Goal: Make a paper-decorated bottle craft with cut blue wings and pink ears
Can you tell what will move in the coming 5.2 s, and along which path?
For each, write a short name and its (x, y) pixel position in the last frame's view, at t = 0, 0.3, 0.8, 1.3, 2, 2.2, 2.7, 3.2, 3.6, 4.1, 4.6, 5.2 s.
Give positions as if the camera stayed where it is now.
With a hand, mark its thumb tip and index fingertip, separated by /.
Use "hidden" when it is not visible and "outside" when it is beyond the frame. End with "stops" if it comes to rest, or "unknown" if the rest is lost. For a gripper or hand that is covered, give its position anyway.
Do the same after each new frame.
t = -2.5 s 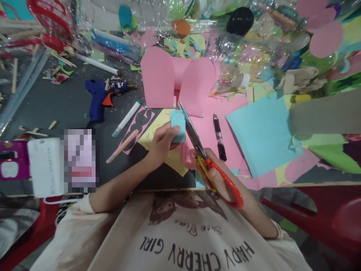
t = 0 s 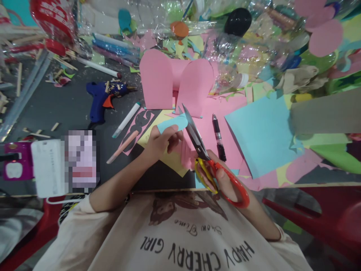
scissors with red and yellow handles: (205, 158) (205, 159) (203, 160) (202, 160) (201, 161) (201, 161) (202, 160) (240, 152) (236, 144) (224, 152) (208, 162) (204, 163)
small rounded blue paper wing: (172, 123) (170, 123) (166, 120) (162, 116) (159, 113) (159, 113) (158, 112) (157, 128) hidden hidden hidden hidden
left hand: (180, 126)/(177, 142) (175, 124)/(170, 139) (170, 119)/(167, 136) (165, 117)/(163, 128) (163, 111)/(160, 126) (163, 110)/(160, 126) (163, 108)/(160, 126) (157, 125)/(146, 137) (172, 127)/(173, 120) (177, 120)/(170, 119) (175, 119)/(170, 129) (176, 124)/(166, 133)
right hand: (215, 170)/(197, 171) (212, 172)/(198, 169) (211, 175)/(194, 168) (207, 177)/(194, 169) (204, 176)/(197, 170) (200, 175)/(197, 171) (201, 172)/(196, 169) (230, 162)/(229, 149) (238, 152)/(231, 141) unknown

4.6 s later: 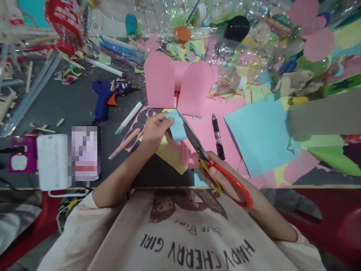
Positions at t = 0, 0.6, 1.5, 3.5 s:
left hand: (176, 117)/(171, 127) (177, 122)/(167, 130) (177, 123)/(166, 130) (183, 119)/(179, 128)
right hand: (205, 169)/(202, 172) (203, 167)/(196, 170) (201, 168)/(191, 167) (207, 168)/(202, 172)

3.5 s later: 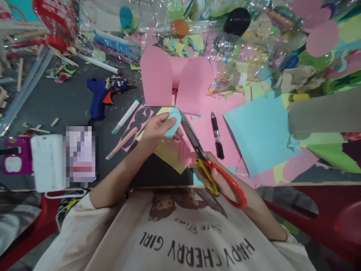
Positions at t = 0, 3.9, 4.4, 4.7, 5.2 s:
scissors with red and yellow handles: (205, 160) (202, 161) (202, 161) (234, 153) (262, 130)
small rounded blue paper wing: (173, 123) (166, 113) (167, 110) (155, 101) (161, 103)
left hand: (181, 118)/(178, 128) (176, 118)/(171, 128) (174, 116)/(169, 125) (163, 102)/(162, 117) (167, 107)/(163, 118)
right hand: (205, 168)/(201, 172) (204, 170)/(192, 168) (204, 171)/(191, 167) (231, 169)/(212, 160) (262, 137)/(265, 126)

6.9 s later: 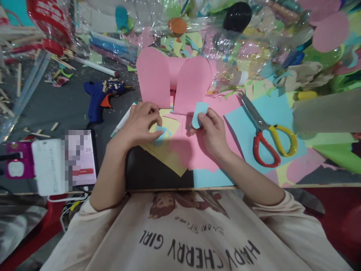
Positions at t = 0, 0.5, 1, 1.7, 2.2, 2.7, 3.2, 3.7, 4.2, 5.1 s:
small rounded blue paper wing: (162, 135) (169, 115) (170, 116) (181, 125) (168, 126) (171, 124) (169, 127) (172, 129) (178, 131) (184, 131)
small rounded blue paper wing: (199, 115) (194, 117) (188, 131) (191, 136) (188, 135) (188, 137) (193, 127) (195, 126) (196, 128) (194, 133)
left hand: (162, 131)/(158, 127) (171, 113)/(161, 117) (169, 109)/(159, 122) (180, 124)/(173, 131) (177, 128)/(175, 131) (185, 133)/(174, 131) (186, 130)/(178, 123) (185, 130)/(177, 124) (180, 122)/(171, 123) (179, 128)/(174, 128)
right hand: (198, 112)/(200, 122) (193, 116)/(196, 122) (185, 126)/(196, 137) (184, 128)/(188, 136) (180, 133)/(188, 139) (179, 132)/(194, 139) (185, 126)/(189, 123) (186, 125)/(189, 123) (185, 125)/(190, 124) (186, 133)/(187, 131)

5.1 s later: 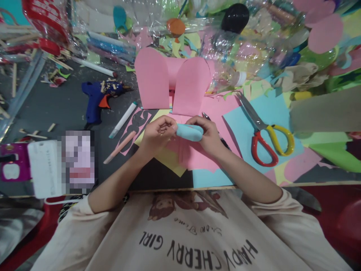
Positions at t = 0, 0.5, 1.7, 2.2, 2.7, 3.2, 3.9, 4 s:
small rounded blue paper wing: (183, 131) (186, 128) (183, 132) (184, 132) (182, 131) (168, 123) stops
small rounded blue paper wing: (193, 133) (196, 129) (193, 134) (193, 134) (193, 131) (195, 126) stops
left hand: (178, 128)/(172, 129) (186, 138)/(183, 122) (178, 129)/(176, 124) (182, 128)/(178, 129) (182, 136)/(182, 126) (172, 121)/(164, 110) (171, 120)/(164, 111) (163, 115)/(160, 106)
right hand: (185, 133)/(186, 132) (186, 131)/(190, 131) (184, 134)/(186, 137) (185, 133)/(186, 137) (183, 130)/(187, 135) (187, 122)/(191, 130) stops

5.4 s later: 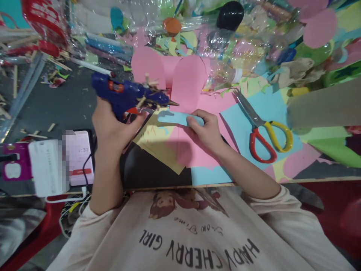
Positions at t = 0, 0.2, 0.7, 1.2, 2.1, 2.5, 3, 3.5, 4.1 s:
small rounded blue paper wing: (170, 117) (170, 118) (174, 119) (178, 118) (184, 101) (176, 107) (166, 114) (167, 114) (172, 121)
small rounded blue paper wing: (193, 120) (193, 120) (192, 120) (193, 120) (202, 112) (198, 114) (194, 117) (200, 115) (192, 124)
dark blue hot glue gun: (127, 95) (140, 102) (145, 106) (148, 109) (103, 85) (96, 93) stops
left hand: (142, 116)/(116, 92) (145, 119)/(132, 104) (142, 118)/(135, 116) (142, 118)/(138, 116) (124, 103)/(106, 98) (113, 102)/(79, 98) (174, 108)/(161, 117) (168, 112)/(156, 120) (175, 120)/(166, 126)
right hand: (186, 117)/(190, 126) (186, 117)/(190, 126) (185, 117)/(190, 126) (184, 116)/(190, 125) (197, 105)/(201, 116) (193, 109)/(196, 119) (187, 113)/(190, 121) (196, 108)/(200, 123) (186, 121)/(188, 130)

